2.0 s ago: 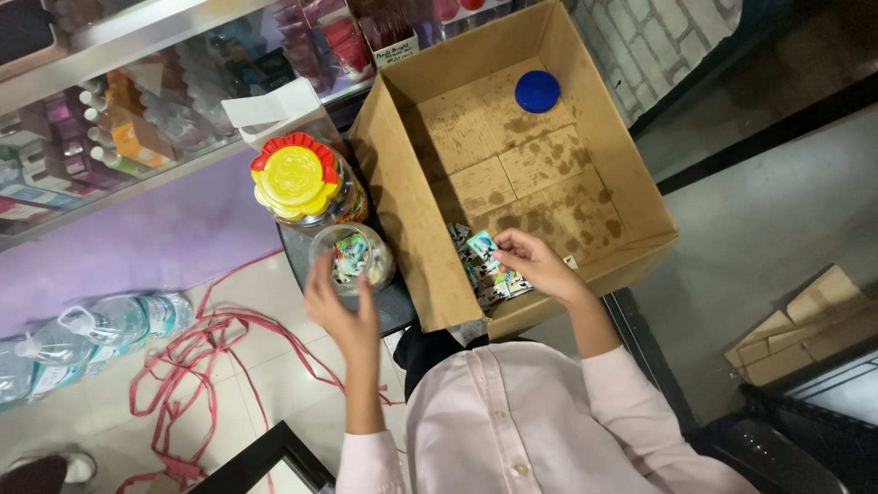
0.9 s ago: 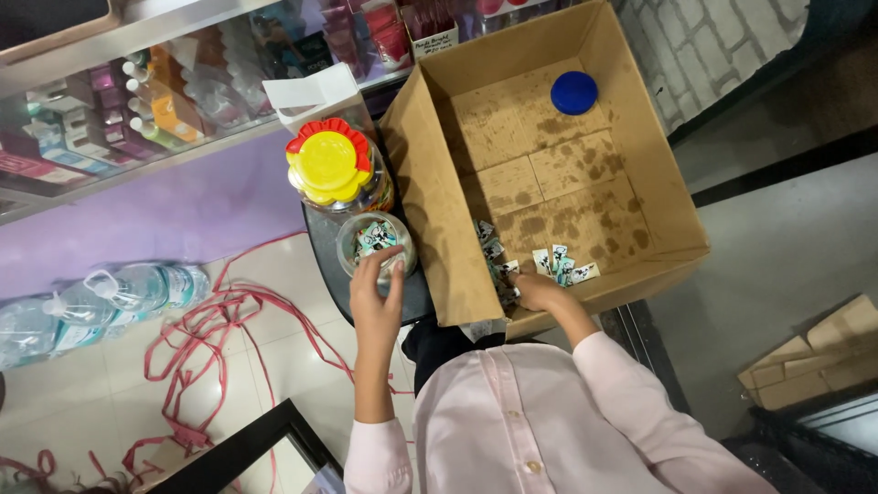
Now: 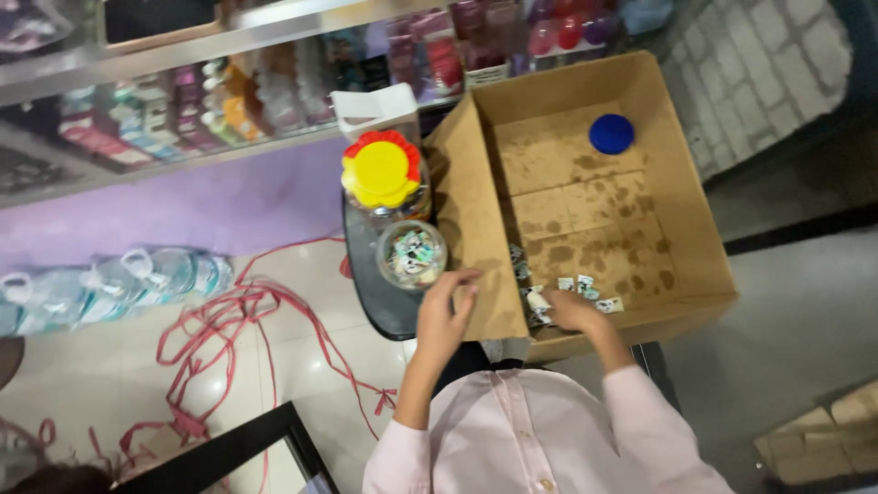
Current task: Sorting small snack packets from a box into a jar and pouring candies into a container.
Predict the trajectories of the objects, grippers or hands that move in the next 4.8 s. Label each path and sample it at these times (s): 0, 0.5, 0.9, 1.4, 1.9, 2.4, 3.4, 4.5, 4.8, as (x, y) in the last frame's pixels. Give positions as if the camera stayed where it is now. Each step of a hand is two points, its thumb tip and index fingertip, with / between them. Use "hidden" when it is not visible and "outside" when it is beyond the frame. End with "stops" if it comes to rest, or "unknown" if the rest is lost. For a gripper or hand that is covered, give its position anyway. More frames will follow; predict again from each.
cream cow-print packet: (538, 301) (481, 305) (454, 307) (470, 310) hidden hidden hidden hidden hidden
white cow-print packet: hidden hidden hidden (522, 308) (547, 266) (523, 289) hidden hidden hidden
left hand: (475, 289)/(474, 275) (473, 312)/(464, 300) (451, 316)/(444, 313) (469, 319)/(460, 321) (431, 272)/(416, 267) (530, 294)/(521, 290) (478, 277)/(452, 269) (488, 279)/(485, 265) (498, 284)/(493, 269)
right hand: (551, 312)/(546, 300) (490, 322)/(483, 312) (524, 303)/(519, 287) (529, 305)/(522, 302) (559, 264)/(553, 268) (541, 269)/(526, 267) (537, 278)/(544, 279) (522, 294)/(515, 271) (519, 281)/(518, 279)

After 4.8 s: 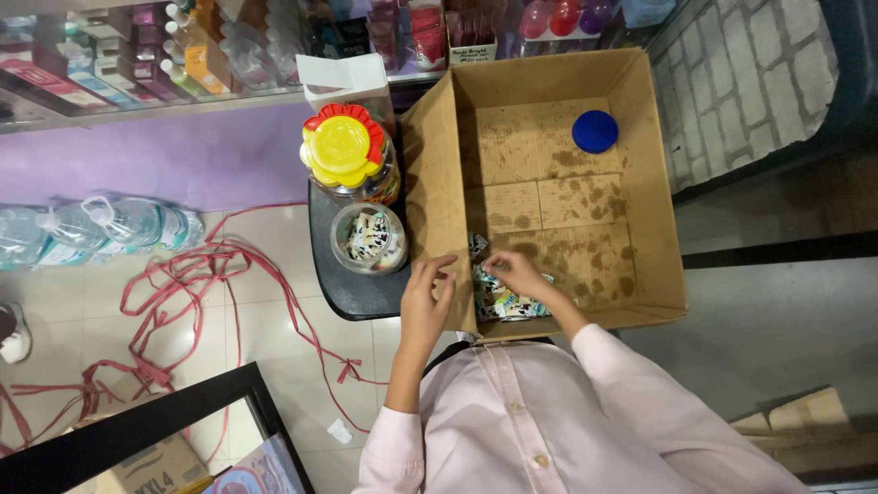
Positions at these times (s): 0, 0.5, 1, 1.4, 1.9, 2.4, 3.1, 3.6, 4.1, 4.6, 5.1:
teal cow-print packet: (487, 273) (449, 274) (420, 274) hidden hidden hidden hidden hidden hidden hidden hidden
teal cow-print packet: hidden hidden (481, 234) (503, 247) (457, 259) hidden hidden hidden hidden hidden hidden
teal cow-print packet: hidden hidden hidden hidden hidden hidden hidden (531, 299) (535, 276) (489, 262) hidden
left hand: (455, 275)/(452, 259) (438, 278)/(433, 275) (407, 283)/(402, 280) (380, 252)/(363, 235) (452, 273)/(448, 263) (408, 273)/(397, 251) (499, 283)/(496, 275) (492, 280)/(489, 273) (399, 248)/(384, 229) (481, 278)/(474, 268) (398, 248)/(388, 227)
right hand: (486, 272)/(487, 270) (481, 235)/(480, 227) (486, 244)/(483, 226) (517, 245)/(512, 249) (502, 259)/(492, 250) (498, 281)/(488, 261) (518, 289)/(509, 271) (532, 307)/(530, 300) (531, 280)/(528, 276) (518, 290)/(513, 274) (544, 290)/(544, 267)

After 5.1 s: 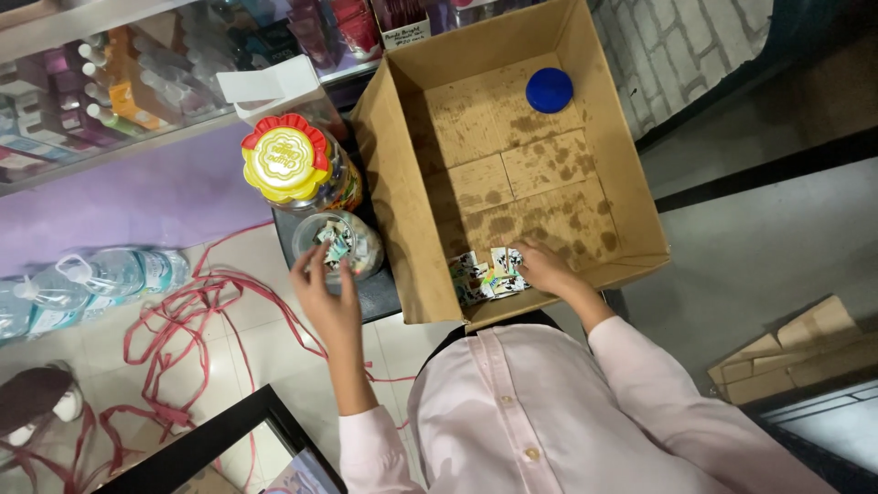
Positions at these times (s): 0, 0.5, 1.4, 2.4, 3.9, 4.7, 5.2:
cream cow-print packet: hidden hidden hidden (494, 256) (297, 256) hidden hidden
cream cow-print packet: hidden hidden hidden hidden hidden (425, 294) (269, 323)
left hand: (344, 263)/(327, 244) (437, 276)/(439, 259) (487, 285)/(478, 279) (341, 272)/(324, 264) (348, 273)/(333, 262) (389, 314)/(381, 302) (197, 333)/(200, 325)
right hand: (513, 266)/(510, 241) (528, 285)/(513, 262) (535, 274)/(519, 256) (491, 266)/(483, 247) (505, 288)/(498, 280) (431, 295)/(427, 285) (269, 323)/(270, 314)

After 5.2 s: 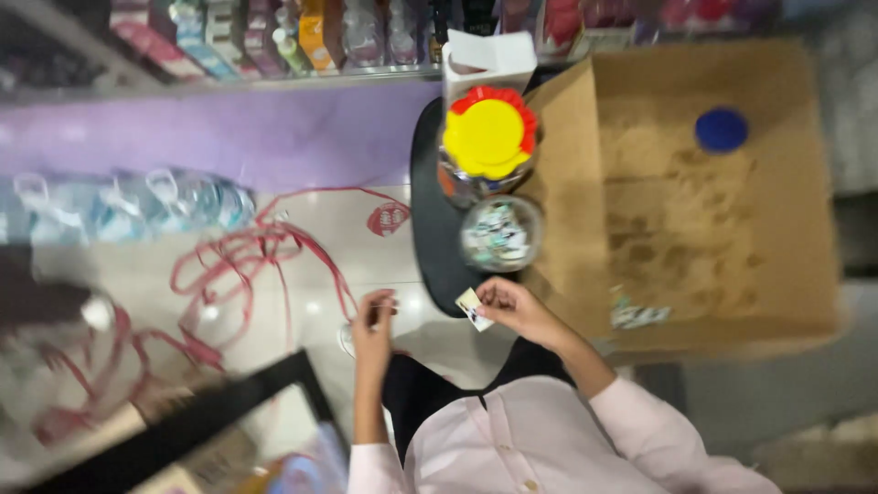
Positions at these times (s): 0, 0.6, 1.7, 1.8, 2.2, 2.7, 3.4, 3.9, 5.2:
cream cow-print packet: hidden hidden (297, 190) (308, 191) (386, 223) (496, 277) (666, 382) hidden hidden
cream cow-print packet: (475, 309) (418, 256) (473, 239) (469, 238) (414, 254) (514, 368) (674, 385) (674, 324) hidden
left hand: (391, 301)/(392, 294) (323, 232)/(320, 224) (315, 191)/(305, 182) (329, 192)/(324, 184) (392, 231)/(392, 223) (492, 298)/(487, 302) (662, 383)/(664, 362) (666, 326)/(657, 318) (645, 299)/(630, 288)
right hand: (477, 310)/(475, 301) (419, 259)/(423, 256) (472, 240)/(474, 237) (472, 240)/(474, 238) (416, 256)/(422, 253) (511, 381)/(523, 373) (675, 401)/(677, 382) (699, 333)/(698, 327) (763, 335)/(761, 340)

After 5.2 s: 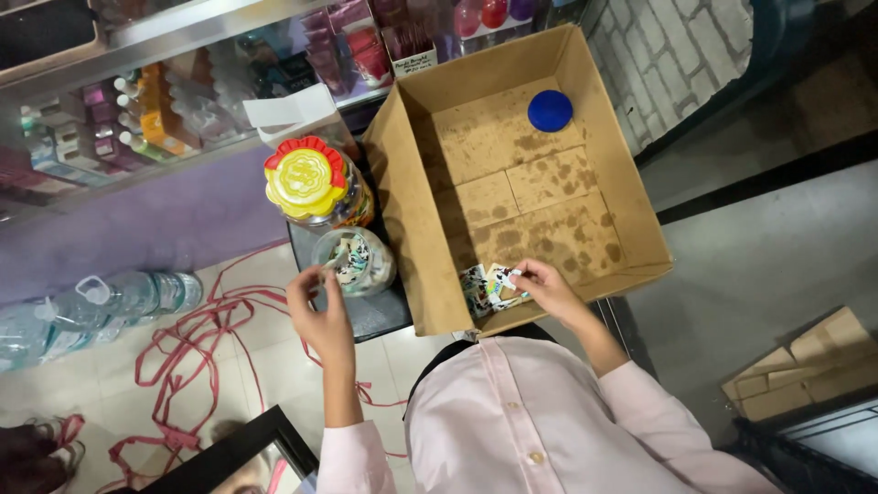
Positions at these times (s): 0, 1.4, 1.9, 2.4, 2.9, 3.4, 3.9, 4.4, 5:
teal cow-print packet: hidden hidden (468, 283) (445, 288) hidden hidden hidden hidden hidden
white cow-print packet: hidden hidden hidden hidden (498, 273) (499, 285) (463, 254) (346, 246) hidden
left hand: (335, 273)/(321, 267) (383, 281)/(379, 263) (468, 293)/(459, 280) (447, 291)/(438, 286) (357, 265)/(337, 249) (500, 291)/(497, 277) (455, 257)/(453, 247) (341, 247)/(347, 233) (317, 231)/(324, 220)
right hand: (511, 279)/(513, 283) (531, 292)/(526, 283) (481, 285)/(475, 281) (519, 301)/(515, 296) (512, 277)/(514, 273) (519, 294)/(518, 288) (517, 284)/(517, 281) (476, 295)/(473, 280) (480, 296)/(479, 292)

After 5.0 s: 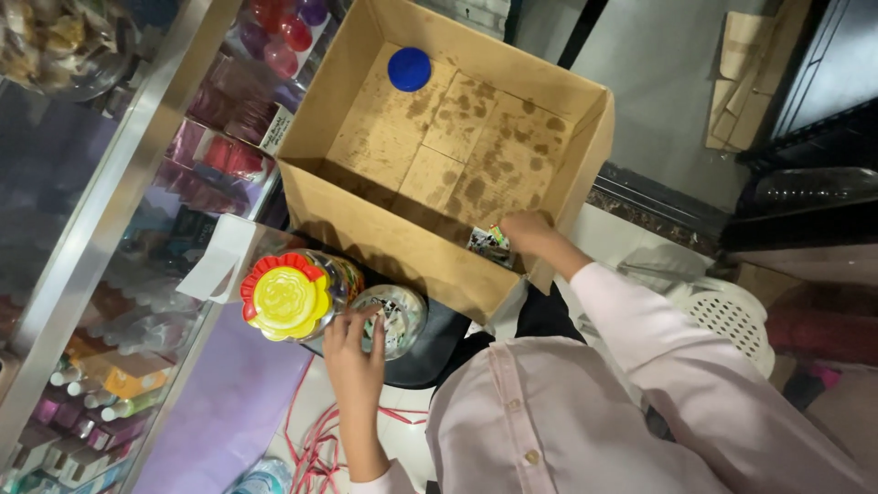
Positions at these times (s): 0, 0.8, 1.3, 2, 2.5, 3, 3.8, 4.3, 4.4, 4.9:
white cow-print packet: hidden (436, 284) (375, 299) hidden hidden hidden hidden hidden hidden hidden
yellow-green snack packet: hidden hidden (488, 232) (448, 286) (358, 323) hidden hidden hidden hidden hidden
white cow-print packet: hidden hidden hidden hidden hidden hidden (445, 248) (417, 257) (389, 270) hidden
left hand: (381, 323)/(376, 310) (432, 295)/(427, 299) (375, 313)/(367, 305) (450, 301)/(430, 282) (361, 334)/(351, 321) (396, 309)/(388, 290) (450, 255)/(438, 247) (418, 265)/(406, 261) (392, 281)/(381, 275) (405, 316)/(380, 295)
right hand: (517, 238)/(513, 236) (511, 235)/(484, 212) (496, 233)/(496, 227) (467, 280)/(462, 269) (483, 231)/(479, 223) (492, 236)/(476, 227) (458, 218)/(450, 216) (484, 228)/(482, 233) (486, 218)/(482, 220) (476, 224)/(475, 220)

